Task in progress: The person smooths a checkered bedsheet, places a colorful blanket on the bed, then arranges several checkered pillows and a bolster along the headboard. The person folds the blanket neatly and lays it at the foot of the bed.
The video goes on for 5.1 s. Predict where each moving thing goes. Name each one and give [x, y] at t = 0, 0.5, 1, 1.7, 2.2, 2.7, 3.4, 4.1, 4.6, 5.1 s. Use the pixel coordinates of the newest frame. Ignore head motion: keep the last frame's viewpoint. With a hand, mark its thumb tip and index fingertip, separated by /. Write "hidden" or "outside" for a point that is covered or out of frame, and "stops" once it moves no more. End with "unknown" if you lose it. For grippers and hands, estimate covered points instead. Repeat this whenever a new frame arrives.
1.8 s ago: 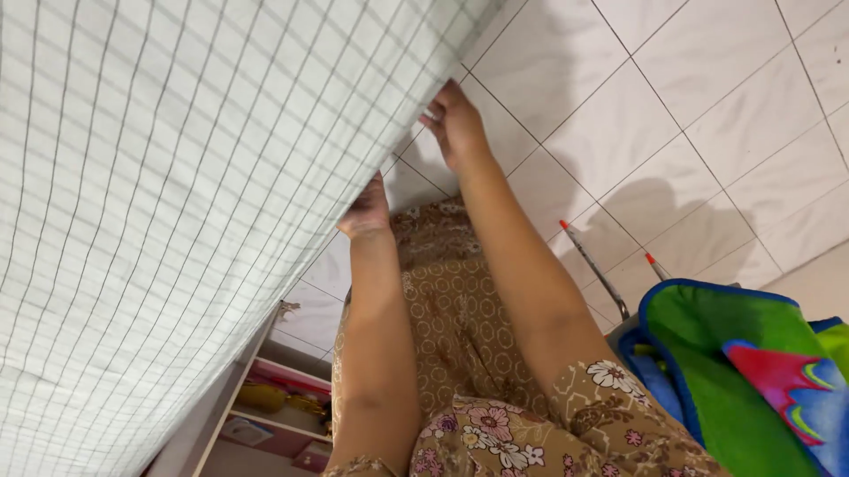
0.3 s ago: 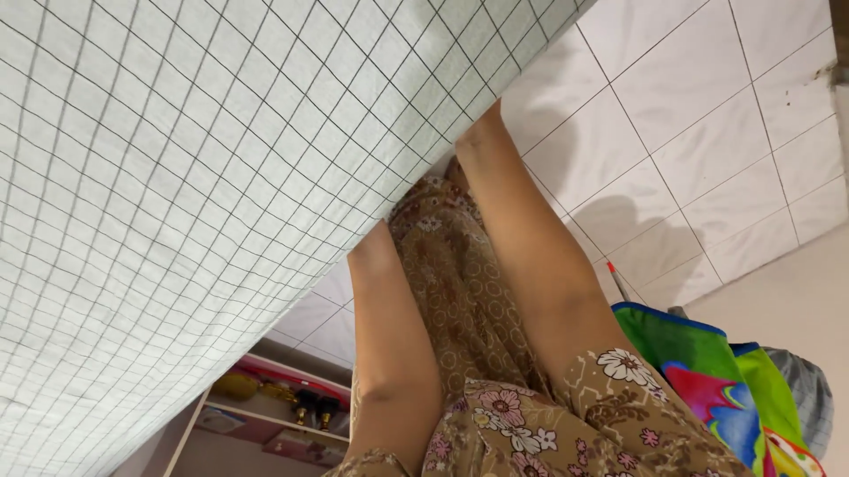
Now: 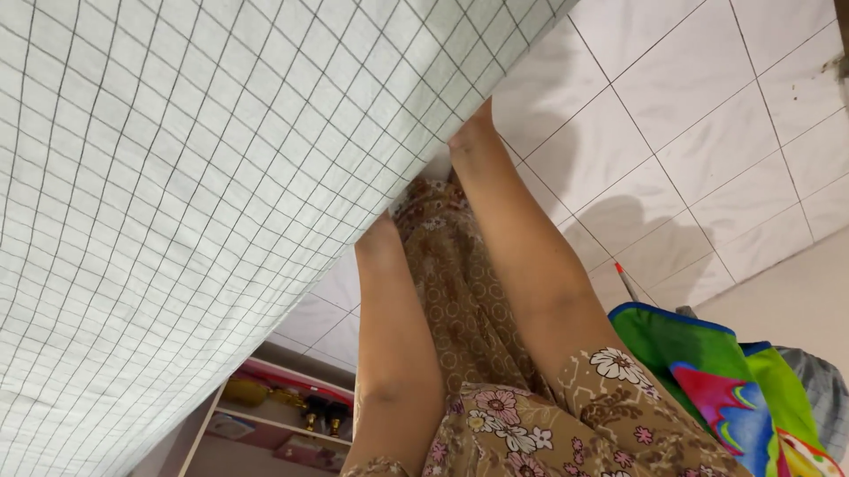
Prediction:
gray checkered bedsheet: [199, 172] [200, 153] [186, 90] outside [275, 2] outside outside outside outside outside
left hand: [312, 143]/[330, 116] [317, 157]/[332, 134] [384, 111]/[403, 83] [465, 27]/[476, 12] [468, 36]/[474, 31] [473, 25]/[480, 25] outside [532, 7]/[515, 2] outside outside
right hand: [452, 52]/[431, 48] [462, 56]/[445, 56] [526, 7]/[505, 4] outside outside outside outside outside outside outside

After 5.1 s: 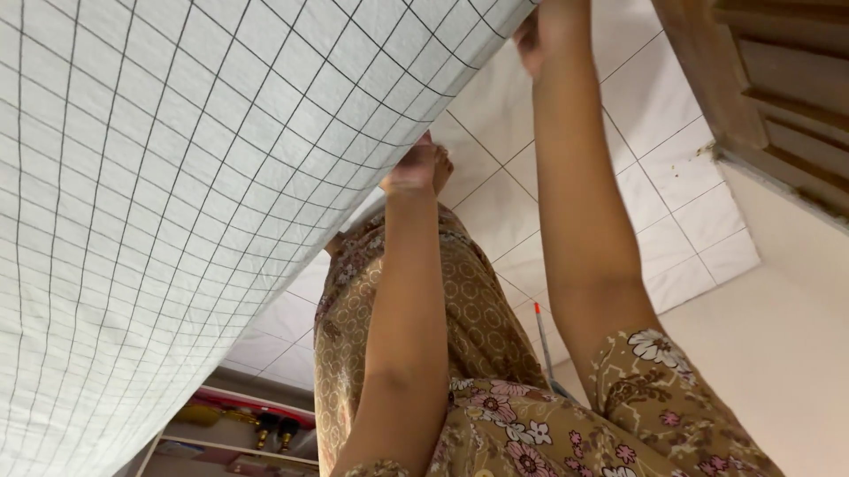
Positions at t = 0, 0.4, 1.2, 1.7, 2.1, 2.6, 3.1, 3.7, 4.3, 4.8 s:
gray checkered bedsheet: [186, 172] [164, 202] [141, 273] [80, 261] stops
colorful fleece blanket: hidden hidden hidden hidden hidden [533, 428] [533, 428] [533, 428] [509, 463] outside
left hand: [375, 136]/[388, 117] [333, 206]/[344, 183] [235, 291]/[243, 258] [222, 420]/[230, 388] [246, 454]/[248, 421] [326, 376]/[325, 341] outside/[322, 451] outside outside outside
right hand: outside [449, 59]/[425, 54] [337, 219]/[339, 210] [331, 349]/[326, 328] [302, 364]/[286, 340] [350, 306]/[284, 300] [306, 416]/[293, 399] outside outside outside

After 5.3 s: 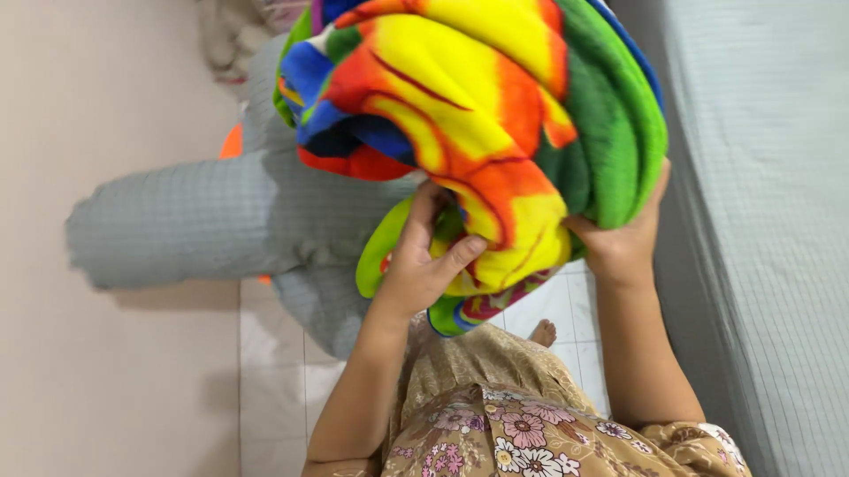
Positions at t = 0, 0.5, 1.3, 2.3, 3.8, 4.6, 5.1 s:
colorful fleece blanket: [478, 133] [834, 276] outside outside stops
gray checkered bolster: [252, 219] [252, 219] [252, 219] [252, 219] [445, 132] [752, 177] [832, 286]
left hand: [481, 243]/[453, 174] outside outside [510, 254]/[507, 238] [452, 124]/[437, 116] outside outside
right hand: [561, 217]/[630, 155] outside outside [593, 256]/[595, 250] [678, 177]/[682, 170] outside outside

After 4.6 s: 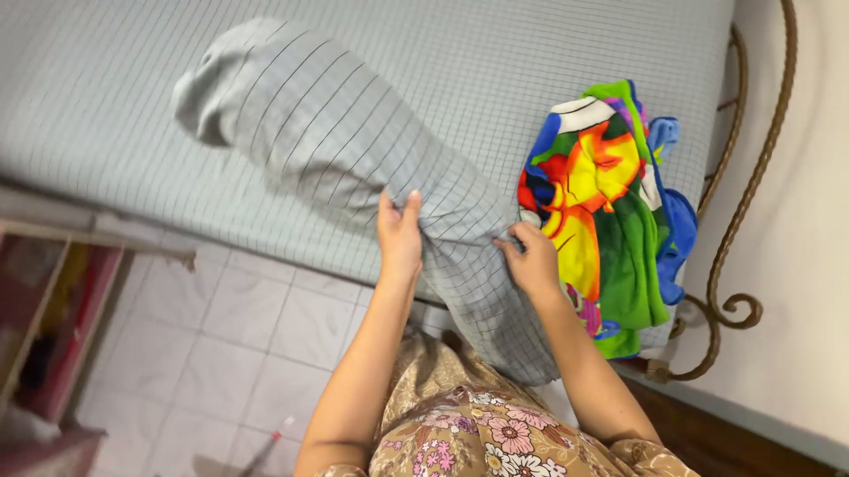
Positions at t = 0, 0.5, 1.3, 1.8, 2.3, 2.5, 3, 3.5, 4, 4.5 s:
gray checkered bolster: [391, 186] [510, 140] [526, 141] stops
gray checkered bolster: outside outside outside outside outside outside outside outside [219, 293] [429, 153]
left hand: [415, 193]/[405, 175] [477, 141]/[474, 117] [375, 279]/[373, 263] outside outside outside outside outside [227, 380]/[208, 355] [380, 106]/[341, 55]
right hand: [499, 240]/[513, 232] [530, 146]/[534, 144] [449, 247]/[453, 216] [330, 460]/[314, 456] outside outside outside outside [373, 374]/[366, 309] [447, 188]/[470, 156]

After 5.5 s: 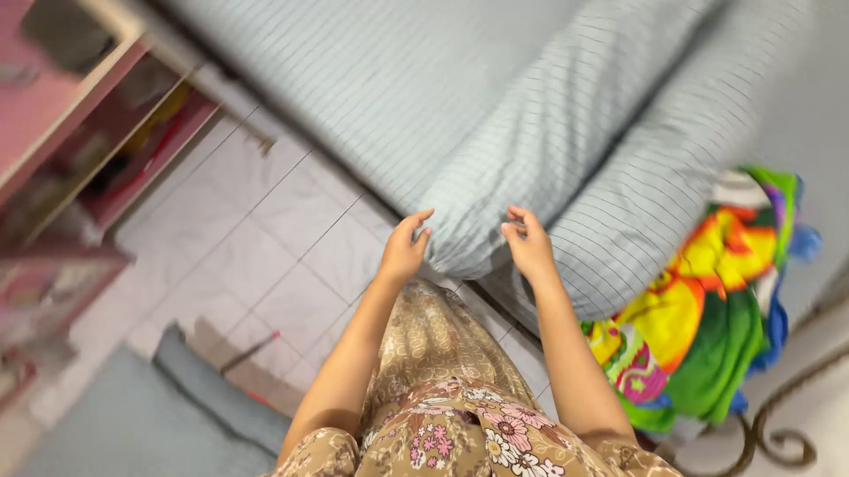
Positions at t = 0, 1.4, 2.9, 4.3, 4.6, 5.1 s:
gray checkered pillow: [133, 431] outside [262, 110] outside outside [409, 4]
left hand: [429, 232]/[430, 212] outside [178, 171]/[239, 169] [329, 4]/outside outside/[345, 12] [297, 83]/[281, 72]
right hand: [503, 228]/[509, 211] [197, 469]/[219, 431] [327, 163]/[337, 148] [467, 61]/[477, 72] [429, 50]/[435, 59] [415, 128]/[444, 140]

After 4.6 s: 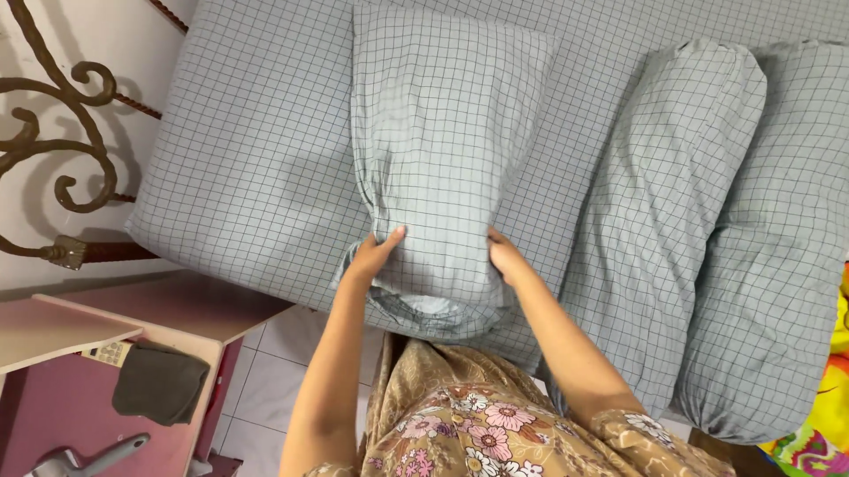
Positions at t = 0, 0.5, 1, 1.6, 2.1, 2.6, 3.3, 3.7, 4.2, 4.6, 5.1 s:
gray checkered pillow: [444, 166] [435, 184] [431, 218] [433, 202] [439, 177] [430, 158] outside outside outside outside outside
left hand: [398, 233]/[384, 229] [354, 298]/[331, 289] [310, 309]/[309, 307] [324, 297]/[308, 283] [382, 233]/[362, 230] [360, 195]/[344, 190] outside outside outside outside outside
right hand: [482, 233]/[481, 225] [492, 304]/[514, 289] [519, 336]/[517, 333] [516, 326]/[525, 318] [472, 251]/[494, 245] [477, 220]/[498, 208] outside outside outside outside [409, 9]/[414, 24]

